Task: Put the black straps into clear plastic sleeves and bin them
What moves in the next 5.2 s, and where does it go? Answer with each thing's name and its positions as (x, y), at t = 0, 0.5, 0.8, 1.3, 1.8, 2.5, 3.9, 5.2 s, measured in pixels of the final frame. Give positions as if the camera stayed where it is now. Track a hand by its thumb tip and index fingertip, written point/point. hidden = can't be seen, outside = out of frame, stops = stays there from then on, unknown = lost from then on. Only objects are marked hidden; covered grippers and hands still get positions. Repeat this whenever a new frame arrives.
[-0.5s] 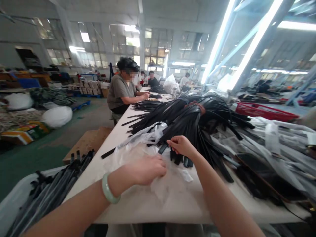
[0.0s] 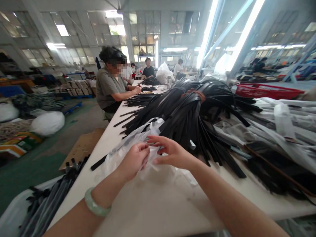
black strap: hidden hidden hidden hidden hidden (181, 128) (184, 128) (175, 132)
clear plastic sleeve: (150, 161) (147, 161) (158, 159) (148, 153) (151, 161) (154, 160) (150, 166) (141, 182)
left hand: (153, 148)/(153, 151) (157, 149)/(155, 157) (159, 157)/(154, 163) (152, 147)/(143, 136) (157, 160)/(151, 148) (156, 163)/(151, 153) (161, 169)/(153, 152) (161, 161)/(157, 150)
right hand: (155, 158)/(148, 137) (152, 156)/(146, 147) (157, 140)/(153, 145) (149, 155)/(149, 158) (163, 128)/(167, 137) (172, 135)/(180, 141) (168, 141)/(171, 145) (158, 138)/(160, 150)

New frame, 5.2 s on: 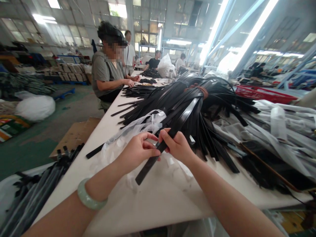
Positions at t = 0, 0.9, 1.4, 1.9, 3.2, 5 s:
black strap: (179, 124) (195, 123) (184, 154) (164, 156) (166, 135) hidden
clear plastic sleeve: (141, 172) (158, 148) (141, 192) outside (145, 170) hidden
left hand: (163, 152)/(158, 141) (165, 157)/(151, 165) unknown
right hand: (161, 130)/(161, 142) (186, 117)/(179, 132) (161, 182)/(147, 192) (176, 128)/(169, 139) (173, 120)/(168, 131) unknown

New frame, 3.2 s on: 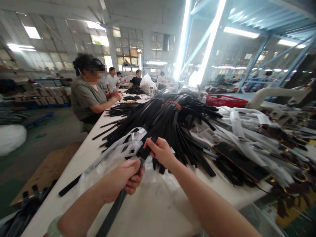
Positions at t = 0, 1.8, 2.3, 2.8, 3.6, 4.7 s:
clear plastic sleeve: hidden hidden hidden (132, 173) (129, 152) (114, 167)

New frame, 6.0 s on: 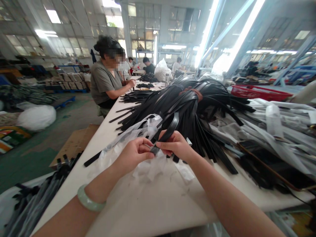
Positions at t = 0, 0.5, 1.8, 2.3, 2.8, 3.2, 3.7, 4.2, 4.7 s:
black strap: (174, 124) (172, 125) (196, 133) (228, 185) (193, 99) (177, 110) (176, 124) (175, 130) (217, 121)
clear plastic sleeve: (150, 165) (146, 168) (137, 178) (134, 175) (134, 177) (144, 177) (133, 188) (125, 183) (143, 121)
left hand: (157, 156)/(152, 147) (156, 154)/(153, 143) (157, 169)/(158, 164) (150, 159)/(157, 156) (154, 151)/(153, 146) (156, 150)/(151, 142) (155, 152)/(151, 138) (155, 149)/(150, 136) (45, 152)/(92, 119)
right hand: (155, 145)/(163, 147) (160, 129)/(156, 139) (200, 116)/(192, 113) unknown

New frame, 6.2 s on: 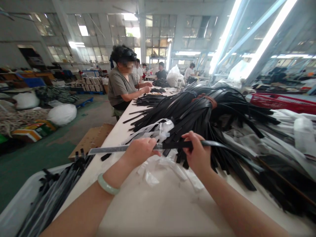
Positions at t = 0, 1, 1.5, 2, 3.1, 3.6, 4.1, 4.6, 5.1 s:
black strap: (180, 144) (161, 142) (149, 149) (133, 154) (108, 170) outside outside hidden hidden
clear plastic sleeve: (126, 149) (115, 149) (115, 149) (113, 154) (100, 173) outside outside hidden hidden
clear plastic sleeve: hidden hidden hidden hidden hidden hidden hidden (154, 169) (164, 159)
left hand: (161, 154)/(154, 146) (157, 147)/(149, 142) (155, 146)/(155, 148) (165, 162)/(166, 139) (166, 166)/(152, 155) outside outside (148, 176)/(156, 162) (159, 163)/(170, 164)
right hand: (186, 134)/(181, 140) (183, 134)/(180, 136) (163, 147)/(164, 149) (159, 149)/(161, 153) (169, 148)/(160, 153) (170, 153)/(161, 153) (167, 151)/(161, 150) (161, 166)/(153, 158) (164, 150)/(171, 159)

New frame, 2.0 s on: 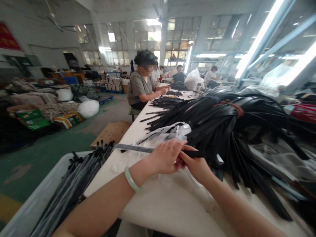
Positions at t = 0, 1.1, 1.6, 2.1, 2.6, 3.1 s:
black strap: (151, 151) (129, 161) (6, 174) (30, 184) hidden hidden
clear plastic sleeve: (133, 148) (122, 162) (6, 174) (30, 184) hidden hidden
clear plastic sleeve: hidden hidden hidden hidden (169, 168) (181, 160)
left hand: (181, 164)/(184, 142) (182, 167)/(168, 154) (20, 166)/(17, 182) (33, 177)/(24, 184) (163, 174)/(172, 162) (176, 163)/(187, 165)
right hand: (177, 150)/(178, 154) (188, 150)/(177, 154) (188, 155)/(178, 154) (184, 153)/(177, 152) (176, 167)/(168, 158) (181, 152)/(188, 162)

